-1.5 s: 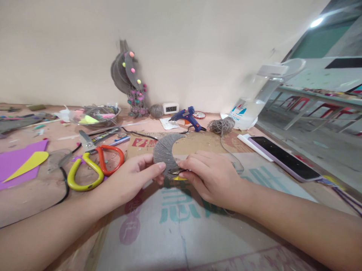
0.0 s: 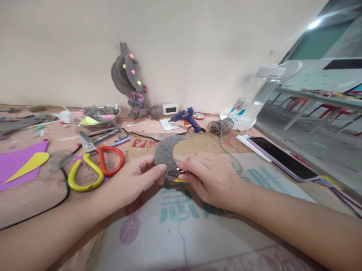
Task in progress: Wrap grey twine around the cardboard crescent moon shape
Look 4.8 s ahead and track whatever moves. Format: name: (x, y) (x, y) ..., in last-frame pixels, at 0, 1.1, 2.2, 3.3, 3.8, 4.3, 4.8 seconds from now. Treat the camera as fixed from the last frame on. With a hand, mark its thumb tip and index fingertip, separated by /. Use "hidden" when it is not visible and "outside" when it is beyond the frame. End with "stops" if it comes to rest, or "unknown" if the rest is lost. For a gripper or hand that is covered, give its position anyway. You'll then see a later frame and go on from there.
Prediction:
small metal thread snips: (180, 172) (193, 171) (194, 172) (182, 169) (179, 172) stops
left hand: (168, 165)/(169, 175) (171, 169)/(169, 176) (172, 172)/(168, 181) (167, 163)/(167, 173) stops
right hand: (183, 173)/(182, 171) (186, 175)/(181, 176) (187, 175)/(182, 176) (185, 172)/(178, 164) (185, 172)/(179, 167) stops

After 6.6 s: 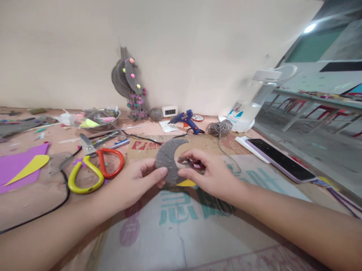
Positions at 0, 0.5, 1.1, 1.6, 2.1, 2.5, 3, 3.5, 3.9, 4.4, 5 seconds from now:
twine-wrapped crescent moon: (165, 160) (166, 172) (168, 165) (164, 166) (159, 162) (159, 161) (160, 163) stops
small metal thread snips: (192, 164) (189, 182) (194, 172) (191, 173) (181, 173) (179, 172) (177, 174) (176, 174) (177, 174) (177, 174) (187, 179)
left hand: (168, 170)/(167, 182) (168, 167)/(170, 176) (170, 171)/(174, 172) (172, 176)/(177, 174) (167, 170)/(173, 165) (167, 170)/(173, 167) (168, 171)/(173, 168) (168, 171)/(174, 167) (169, 172)/(176, 166) (169, 173)/(176, 167) (171, 173)/(177, 170)
right hand: (179, 170)/(180, 163) (182, 186)/(179, 187) (179, 173)/(184, 182) (175, 175)/(180, 186) (183, 177)/(177, 167) (182, 174)/(177, 168) (181, 175)/(176, 168) (180, 176)/(176, 170) (180, 177)/(176, 170) (181, 176)/(177, 171) (185, 179)/(179, 174)

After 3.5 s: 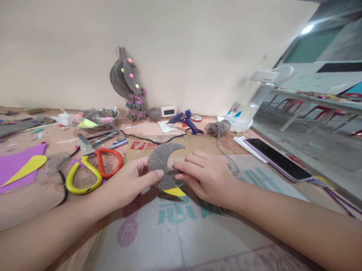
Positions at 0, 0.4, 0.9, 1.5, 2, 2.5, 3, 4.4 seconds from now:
small metal thread snips: (175, 174) (175, 174) (176, 173) (185, 178) (186, 177) (184, 173) (181, 171) (179, 172)
left hand: (166, 171)/(172, 166) (167, 172)/(175, 166) (168, 172)/(174, 167) (169, 172)/(175, 170) (169, 176)/(174, 175) (168, 173)/(172, 171) (166, 169)/(168, 170) (166, 173)/(166, 179)
right hand: (179, 176)/(174, 170) (179, 176)/(174, 170) (179, 176)/(176, 171) (184, 179)/(178, 174) (174, 178)/(176, 183) (179, 177)/(174, 167) stops

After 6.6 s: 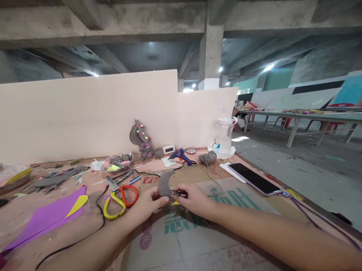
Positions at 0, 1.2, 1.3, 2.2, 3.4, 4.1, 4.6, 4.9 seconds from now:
left hand: (170, 198)/(170, 196) (167, 192)/(166, 200) (167, 193)/(166, 200) (166, 193)/(165, 200) (169, 196)/(171, 196) (165, 190)/(167, 191) (168, 194)/(169, 191) (168, 196)/(166, 207)
right hand: (173, 196)/(174, 199) (173, 194)/(173, 199) (173, 197)/(173, 200) (175, 197)/(173, 199) (173, 199)/(172, 202) (174, 201)/(171, 201) (172, 201)/(168, 202) (171, 194)/(173, 197)

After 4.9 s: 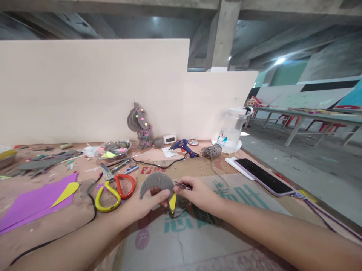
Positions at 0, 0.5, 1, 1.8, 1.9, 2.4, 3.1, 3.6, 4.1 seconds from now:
small metal thread snips: (183, 186) (181, 187) (181, 193) (179, 196) (179, 196) (178, 199) (179, 197) (179, 198) (179, 200)
left hand: (170, 191)/(167, 203) (168, 189)/(168, 197) (170, 190)/(171, 195) (168, 190)/(164, 202) (168, 191)/(164, 203) (168, 191)/(164, 202) stops
right hand: (174, 188)/(175, 192) (172, 191)/(175, 197) (170, 198)/(168, 201) (180, 198)/(179, 195) (180, 198)/(180, 194) (178, 199)/(180, 197) (180, 199)/(179, 195) (178, 200)/(180, 197) (178, 201)/(181, 199)

